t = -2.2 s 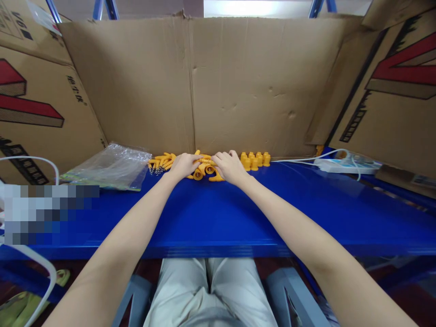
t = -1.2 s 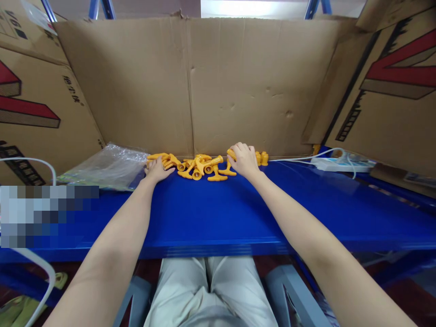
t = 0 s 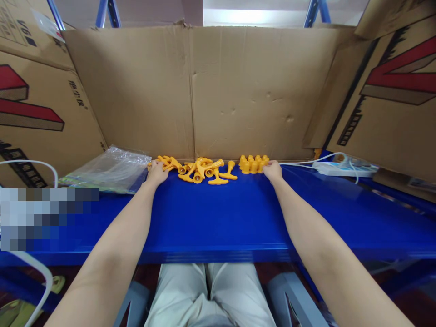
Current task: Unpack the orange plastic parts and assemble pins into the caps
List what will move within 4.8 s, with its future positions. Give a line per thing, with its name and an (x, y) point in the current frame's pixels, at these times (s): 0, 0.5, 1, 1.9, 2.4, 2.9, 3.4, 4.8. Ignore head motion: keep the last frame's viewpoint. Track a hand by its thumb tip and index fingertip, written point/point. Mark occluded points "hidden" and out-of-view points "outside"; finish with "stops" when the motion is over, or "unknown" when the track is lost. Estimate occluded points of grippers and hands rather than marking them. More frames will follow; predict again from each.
orange T-handle corkscrew: (228, 175) (227, 176) (234, 180) (204, 160) (204, 167) (202, 172) (196, 165) hidden
orange plastic cap: (231, 165) (231, 165) (234, 168) (220, 161) (218, 164) (219, 166) (248, 151) (270, 166)
left hand: (167, 169)/(166, 165) (170, 167)/(168, 160) (188, 160)/(194, 157) (206, 166)/(206, 155) (209, 171)/(205, 171) (206, 173)/(205, 176) (197, 165)/(196, 166) unknown

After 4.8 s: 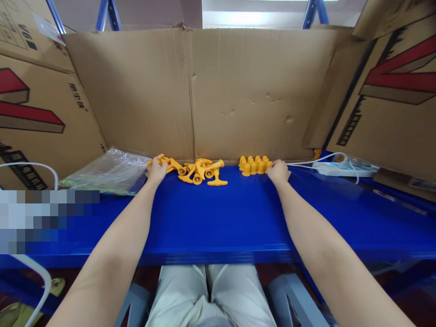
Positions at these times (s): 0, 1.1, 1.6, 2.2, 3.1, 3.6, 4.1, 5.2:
orange T-handle corkscrew: (217, 182) (218, 184) (209, 168) (202, 166) (200, 173) (200, 178) (197, 176) (195, 178)
right hand: (272, 168)/(270, 165) (224, 180)/(217, 178) (220, 170)/(219, 168) (215, 169)/(213, 165) (216, 165)/(211, 167) (216, 174)/(209, 173) (214, 165)/(210, 165) (210, 175)/(208, 167)

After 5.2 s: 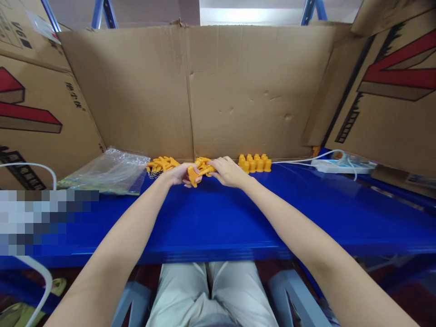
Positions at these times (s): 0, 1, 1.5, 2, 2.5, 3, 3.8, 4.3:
orange T-handle corkscrew: (194, 176) (194, 174) (194, 176) (193, 166) (175, 160) (161, 155) hidden hidden
orange plastic cap: (212, 168) (211, 165) (211, 169) (230, 161) (259, 153) (250, 158) (237, 167) (234, 160)
left hand: (198, 173)/(196, 178) (198, 172)/(198, 177) (198, 174)/(198, 178) (196, 165)/(195, 169) unknown
right hand: (209, 173)/(207, 166) (215, 164)/(209, 162) (212, 173)/(207, 168) (228, 163)/(228, 161) (256, 153)/(259, 154) unknown

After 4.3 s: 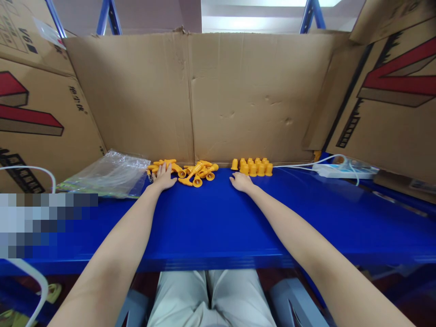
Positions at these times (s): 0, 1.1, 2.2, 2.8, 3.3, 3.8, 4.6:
orange plastic cap: hidden hidden (200, 161) (206, 163) (210, 165) stops
right hand: (230, 177)/(232, 177) (222, 173)/(228, 172) (218, 173)/(214, 171) (210, 171)/(203, 161) (212, 168)/(206, 164) (217, 167)/(212, 164) (214, 167)/(210, 165)

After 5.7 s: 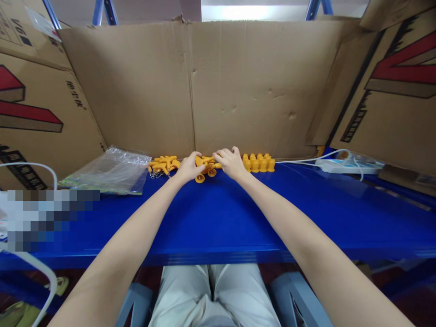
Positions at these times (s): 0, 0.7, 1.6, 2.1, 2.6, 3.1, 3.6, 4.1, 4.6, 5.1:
orange T-handle corkscrew: (200, 161) (197, 165) (184, 165) (175, 151) (162, 157) (163, 158) stops
orange plastic cap: (217, 159) (214, 163) (227, 160) (235, 161) (239, 162) (242, 163) (238, 164) stops
left hand: (202, 166)/(201, 157) (199, 170)/(196, 160) (190, 173)/(191, 170) (179, 163)/(181, 154) (172, 166)/(169, 157) (173, 166)/(170, 159) (174, 167)/(170, 159) (172, 167)/(172, 157) (169, 170)/(170, 156) (166, 170)/(168, 156)
right hand: (220, 158)/(213, 156) (216, 166)/(211, 162) (228, 162)/(227, 160) (233, 163)/(234, 161) (243, 165)/(239, 158) (243, 165)/(241, 163) (245, 164)/(242, 161) (234, 164)/(231, 162) (214, 172)/(202, 166) (211, 171)/(207, 168)

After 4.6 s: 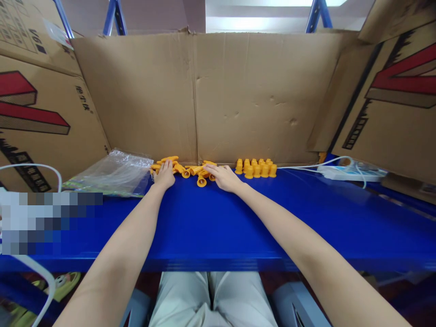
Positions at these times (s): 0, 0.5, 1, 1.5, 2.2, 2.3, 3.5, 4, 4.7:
orange plastic cap: (222, 166) (223, 163) (225, 159) (232, 156) (220, 163) (219, 162) (221, 169) stops
left hand: (171, 174)/(173, 159) (168, 174)/(170, 159) (173, 173)/(173, 163) (176, 171)/(179, 164) (215, 171)/(217, 162) (215, 171)/(218, 161) (208, 174)/(209, 166) (207, 174)/(207, 165) unknown
right hand: (216, 176)/(204, 170) (213, 175)/(209, 172) (221, 165)/(219, 166) (223, 162)/(220, 163) (220, 170)/(215, 169) (220, 170)/(215, 170) (218, 173)/(218, 169) (221, 170)/(219, 170) (220, 172)/(217, 172)

